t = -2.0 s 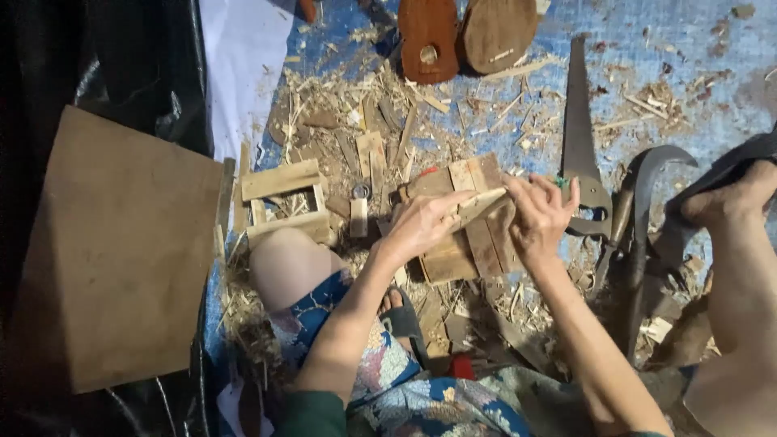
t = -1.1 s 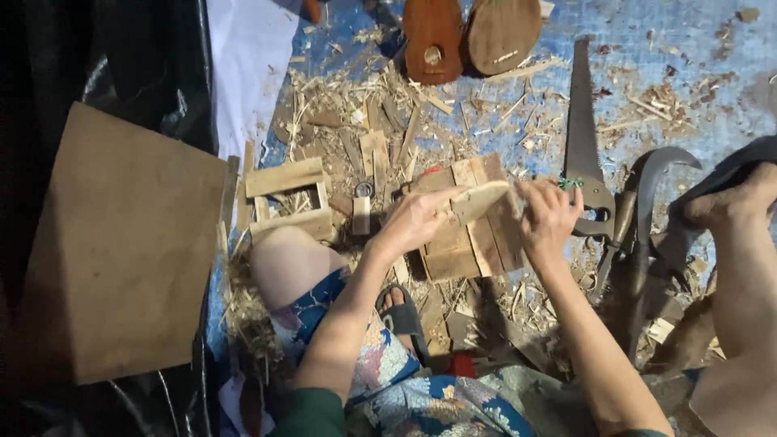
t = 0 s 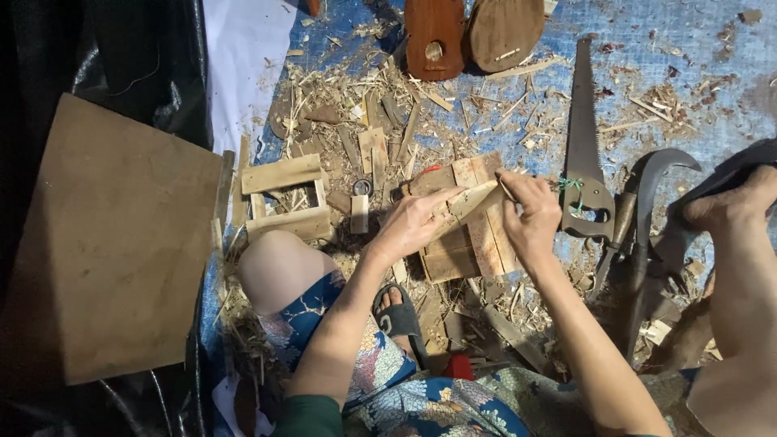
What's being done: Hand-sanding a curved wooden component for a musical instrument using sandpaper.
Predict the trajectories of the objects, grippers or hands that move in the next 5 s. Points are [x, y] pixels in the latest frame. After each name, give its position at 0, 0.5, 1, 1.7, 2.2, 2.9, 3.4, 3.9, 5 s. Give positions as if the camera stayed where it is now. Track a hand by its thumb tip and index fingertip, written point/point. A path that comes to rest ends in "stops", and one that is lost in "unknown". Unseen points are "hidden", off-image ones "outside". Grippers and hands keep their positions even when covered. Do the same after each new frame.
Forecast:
left hand: [445, 217]/[463, 184] [452, 216]/[469, 188] [446, 219]/[463, 189] [449, 222]/[464, 196] [450, 219]/[464, 194] [461, 216]/[480, 194] [449, 212]/[469, 185] [459, 216]/[468, 189] [462, 217]/[475, 200]
right hand: [509, 188]/[498, 176] [504, 187]/[490, 175] [512, 184]/[499, 177] [498, 190]/[481, 183] [495, 185]/[477, 181] [499, 183]/[483, 173] [475, 194]/[462, 185] [494, 181]/[482, 169] [508, 175]/[493, 171]

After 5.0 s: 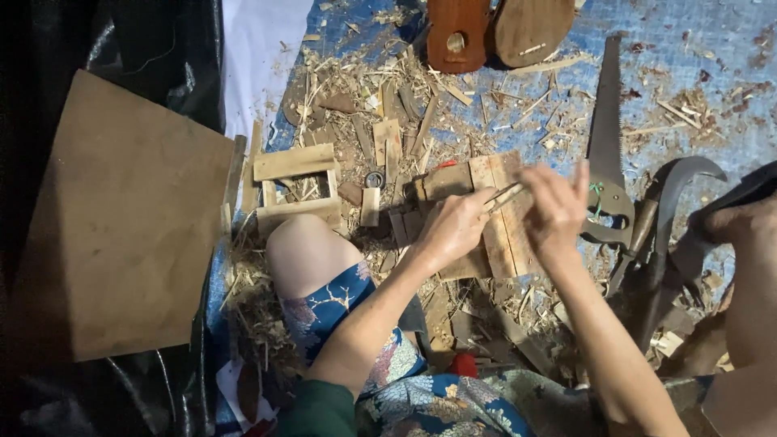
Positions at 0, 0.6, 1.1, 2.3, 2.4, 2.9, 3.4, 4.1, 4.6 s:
small reddish-brown sandpaper: hidden [556, 159] [525, 165] [529, 163] [526, 165] [525, 167] [524, 169] hidden hidden
left hand: [483, 216]/[497, 199] [478, 210]/[499, 173] [474, 205]/[500, 167] [477, 210]/[502, 172] [477, 213]/[501, 174] [480, 212]/[504, 179] [484, 213]/[501, 186] [475, 214]/[494, 192] [485, 219]/[496, 190]
right hand: [535, 175]/[518, 170] [572, 166]/[553, 152] [541, 173]/[522, 160] [547, 175]/[527, 156] [545, 176]/[524, 158] [529, 176]/[515, 161] [540, 172]/[523, 162] [502, 189]/[487, 180] [532, 174]/[516, 174]

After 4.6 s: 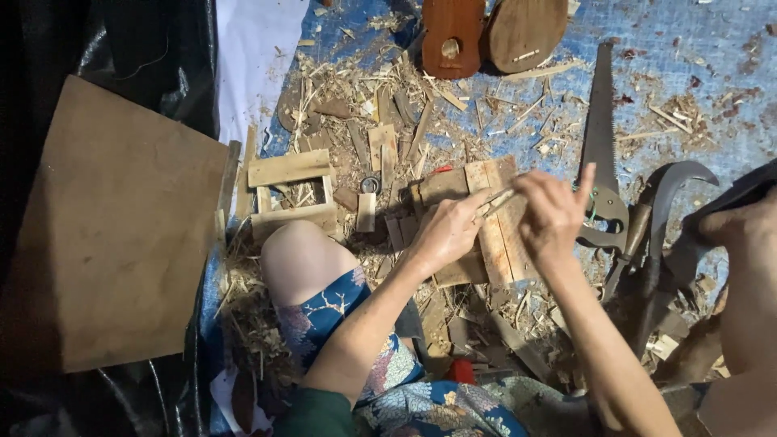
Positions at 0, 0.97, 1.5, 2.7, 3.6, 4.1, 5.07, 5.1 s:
right hand: [530, 179]/[513, 179] [524, 180]/[505, 162] [532, 188]/[506, 165] [526, 172]/[511, 155] [509, 179]/[488, 167] [497, 183]/[476, 177] [521, 182]/[495, 168] [524, 178]/[499, 165]

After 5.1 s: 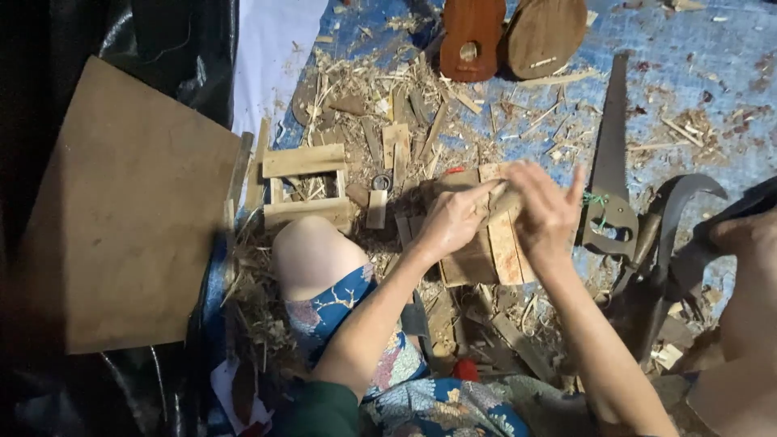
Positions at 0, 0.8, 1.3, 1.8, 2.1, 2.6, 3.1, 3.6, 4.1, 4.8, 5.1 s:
left hand: [485, 212]/[499, 183] [474, 212]/[484, 155] [483, 210]/[490, 157] [480, 210]/[490, 150] [488, 206]/[493, 145] [484, 211]/[484, 146] [484, 213]/[491, 144] [484, 205]/[504, 164] [480, 208]/[497, 171] [481, 215]/[501, 192] [486, 217]/[499, 184]
right hand: [530, 181]/[506, 166] [496, 197]/[477, 185] [538, 173]/[517, 161] [506, 190]/[485, 178] [518, 184]/[497, 171] [524, 186]/[497, 174] [535, 180]/[515, 175] [582, 180]/[561, 166] [576, 174]/[553, 155] [515, 188]/[490, 174] [568, 188]/[553, 164]

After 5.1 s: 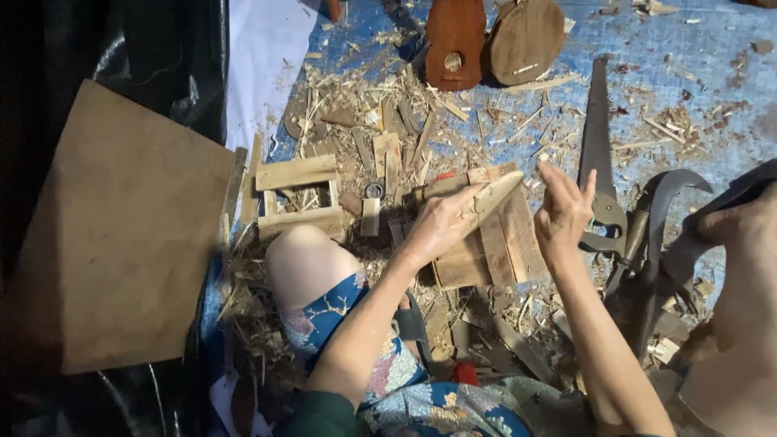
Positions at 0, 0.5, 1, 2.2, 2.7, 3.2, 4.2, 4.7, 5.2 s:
small reddish-brown sandpaper: [541, 169] [533, 169] [524, 170] [512, 171] hidden hidden [521, 168] [519, 167] hidden
right hand: [556, 187]/[540, 164] [519, 190]/[500, 168] [538, 184]/[521, 163] [518, 180]/[509, 167] [492, 185]/[474, 174] [514, 184]/[489, 175] [534, 178]/[518, 161] [530, 179]/[516, 160] [504, 188]/[483, 175]

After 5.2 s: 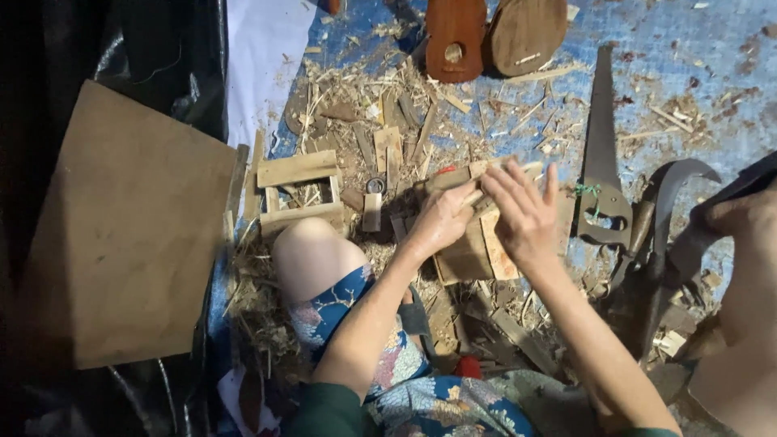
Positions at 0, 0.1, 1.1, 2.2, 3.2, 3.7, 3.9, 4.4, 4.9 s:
pale curved wooden piece: [483, 193] [489, 194] [499, 188] [499, 189] [492, 195] [499, 191] stops
small reddish-brown sandpaper: hidden hidden [558, 157] [544, 159] [521, 168] [538, 165] [544, 163] [541, 164] [536, 164]
right hand: [504, 186]/[482, 173] [524, 175]/[504, 163] [562, 165]/[556, 140] [538, 163]/[538, 159] [530, 174]/[514, 169] [543, 168]/[528, 159] [558, 167]/[540, 159] [547, 164]/[539, 159] [543, 169]/[533, 160]

